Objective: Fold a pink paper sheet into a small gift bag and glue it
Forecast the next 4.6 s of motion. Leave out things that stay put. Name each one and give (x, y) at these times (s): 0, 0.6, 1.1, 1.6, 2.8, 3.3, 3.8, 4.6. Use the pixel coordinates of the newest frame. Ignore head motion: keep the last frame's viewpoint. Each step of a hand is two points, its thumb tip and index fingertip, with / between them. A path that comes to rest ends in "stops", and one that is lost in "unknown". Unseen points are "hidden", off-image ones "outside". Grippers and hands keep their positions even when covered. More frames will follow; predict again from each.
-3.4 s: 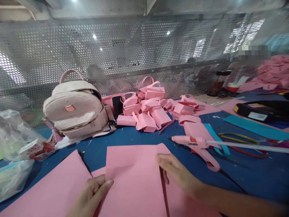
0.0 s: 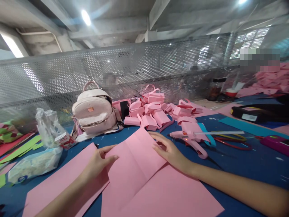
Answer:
creased pink paper sheet: (134, 164) (133, 163) (129, 171) (128, 166) (136, 165) stops
left hand: (120, 154)/(122, 145) (114, 144)/(117, 142) (118, 158)/(121, 150) (105, 142)/(104, 136) (119, 158)/(120, 157) (121, 156)/(123, 159) stops
right hand: (152, 144)/(146, 138) (152, 144)/(149, 143) (155, 148)/(151, 150) (156, 159)/(153, 172) (151, 143)/(150, 144) (150, 146)/(150, 146) (150, 145)/(149, 146) (152, 143)/(149, 143)

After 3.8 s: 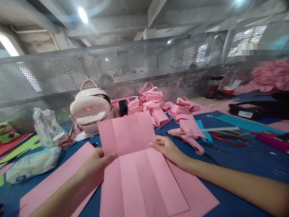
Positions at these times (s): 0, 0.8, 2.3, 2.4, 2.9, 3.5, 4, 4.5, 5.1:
creased pink paper sheet: (135, 162) (135, 161) (138, 200) (138, 199) (141, 190) (142, 193) (151, 191) (156, 185) (154, 185)
left hand: (120, 153)/(122, 156) (119, 153)/(122, 155) (134, 183)/(116, 197) (132, 183)/(116, 197) (131, 177)/(112, 188) (129, 181)/(116, 195) (130, 186)/(117, 198) (142, 177)/(125, 189) (140, 177)/(123, 189)
right hand: (148, 143)/(148, 144) (150, 141)/(147, 140) (133, 178)/(133, 182) (134, 178)/(134, 181) (151, 151)/(153, 155) (147, 167)/(149, 171) (163, 148)/(169, 153) (171, 159)/(169, 158) (161, 150)/(171, 160)

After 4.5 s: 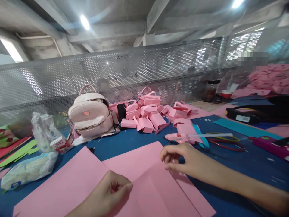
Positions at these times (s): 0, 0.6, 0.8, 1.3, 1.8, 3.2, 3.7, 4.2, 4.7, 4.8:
creased pink paper sheet: (149, 193) (148, 193) (146, 191) (142, 194) (148, 194) (148, 192) (148, 187) (143, 176) (136, 167) (136, 167)
left hand: (136, 184)/(118, 197) (134, 184)/(116, 197) (130, 183)/(114, 194) (141, 167)/(131, 175) (123, 186)/(112, 205) (123, 187)/(132, 176) (124, 168)/(119, 174) (128, 202)/(129, 195) (130, 189)/(135, 185) (134, 189)/(138, 184)
right hand: (165, 166)/(163, 165) (155, 156)/(165, 166) (157, 154)/(156, 161) (146, 164)/(150, 169) (161, 162)/(172, 169) (172, 172)/(162, 167) (165, 148)/(167, 154) (175, 176)/(170, 183) (158, 174)/(155, 178) (155, 174)/(155, 178)

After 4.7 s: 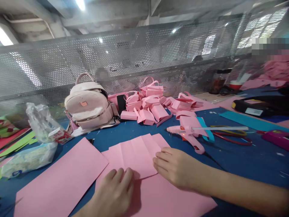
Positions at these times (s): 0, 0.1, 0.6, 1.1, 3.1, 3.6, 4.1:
left hand: (129, 181)/(135, 177) (133, 181)/(137, 177) (129, 173)/(128, 179) (131, 170)/(132, 175) unknown
right hand: (159, 167)/(156, 170) (156, 167)/(156, 171) (154, 163)/(156, 167) (147, 166)/(147, 170) (150, 162)/(148, 165) (149, 160)/(148, 164) (149, 160)/(148, 166)

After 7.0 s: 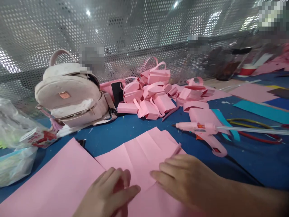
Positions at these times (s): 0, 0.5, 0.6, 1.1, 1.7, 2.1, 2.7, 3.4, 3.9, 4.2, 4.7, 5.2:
creased pink paper sheet: (141, 164) (141, 162) (141, 162) (139, 161) (141, 161) (142, 162) (142, 161) (142, 164) (141, 161) (141, 159) (140, 160) (138, 158)
left hand: (126, 192)/(138, 187) (122, 186)/(126, 196) (121, 184)/(126, 195) (121, 182)/(124, 193) (120, 189)/(146, 181) (121, 193)/(141, 181) (121, 194)/(140, 180) (119, 193)/(141, 186) (122, 183)/(124, 190) (124, 180)/(123, 188) (121, 179)/(123, 185) (119, 176)/(119, 185)

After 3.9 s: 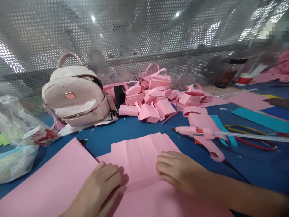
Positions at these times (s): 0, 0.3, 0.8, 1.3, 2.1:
left hand: (123, 183)/(124, 190) (124, 180)/(123, 188) (122, 179)/(124, 186) (119, 176)/(119, 186) (115, 175)/(116, 185)
right hand: (159, 171)/(165, 180) (161, 171)/(168, 178) (161, 168)/(167, 175) (159, 164)/(165, 171) (159, 165)/(165, 170)

